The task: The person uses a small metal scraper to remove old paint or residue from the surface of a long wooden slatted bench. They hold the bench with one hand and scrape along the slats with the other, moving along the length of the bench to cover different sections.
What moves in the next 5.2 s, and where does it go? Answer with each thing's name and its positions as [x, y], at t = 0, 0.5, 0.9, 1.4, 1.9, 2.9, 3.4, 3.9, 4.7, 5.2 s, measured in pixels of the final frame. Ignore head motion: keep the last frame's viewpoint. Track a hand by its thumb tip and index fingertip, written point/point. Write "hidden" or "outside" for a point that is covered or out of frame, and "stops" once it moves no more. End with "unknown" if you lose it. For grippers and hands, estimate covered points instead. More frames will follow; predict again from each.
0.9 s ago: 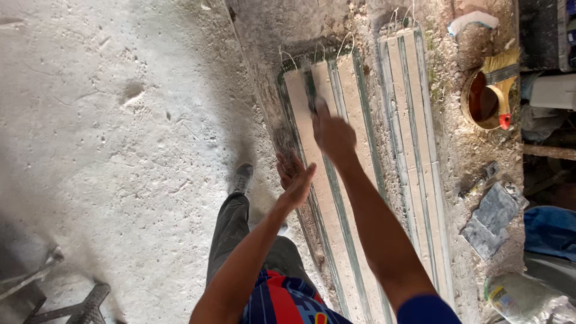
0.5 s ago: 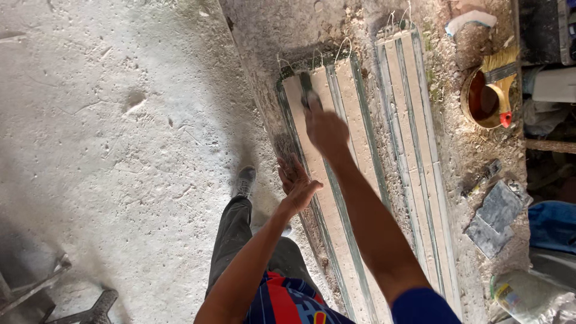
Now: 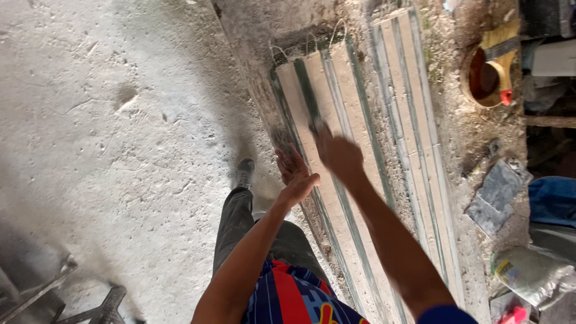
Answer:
small metal scraper with dark handle: [317, 124] [366, 215] [343, 156] [340, 153] [334, 136] [333, 125] [328, 111] [319, 118] [323, 132] [318, 115]
left hand: [323, 175]/[285, 143] [321, 148]/[283, 129] [325, 124]/[306, 104] [323, 125]/[308, 104] [319, 125]/[307, 107] [328, 139]/[315, 118] [315, 67]/[315, 47] [308, 66]/[306, 54] [302, 65]/[303, 59] [299, 65]/[299, 59]
right hand: [315, 129]/[319, 110] [366, 231]/[371, 219] [341, 172]/[345, 159] [345, 178]/[349, 164] [333, 150]/[337, 141] [334, 145]/[341, 134] [324, 119]/[330, 114] [315, 134]/[320, 123] [319, 141]/[325, 128] [315, 131]/[321, 118]

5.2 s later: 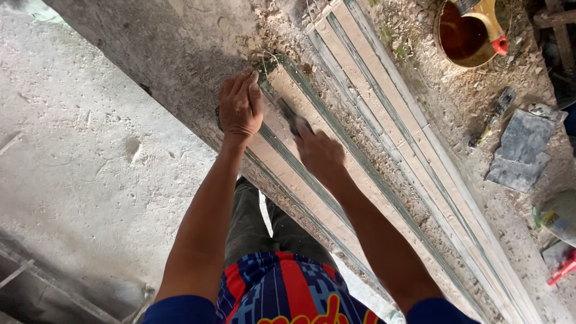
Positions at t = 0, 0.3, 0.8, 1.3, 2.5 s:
small metal scraper with dark handle: [294, 121] [300, 130] [302, 136] [278, 106] [253, 113]
left hand: [253, 84]/[254, 73] [252, 84]/[255, 74] [249, 85]/[254, 78] [245, 85]/[248, 75] [232, 113]/[245, 95]
right hand: [295, 140]/[299, 122] [294, 139]/[297, 117] [291, 139]/[294, 118] [273, 122]/[280, 109] [251, 137]/[254, 104]

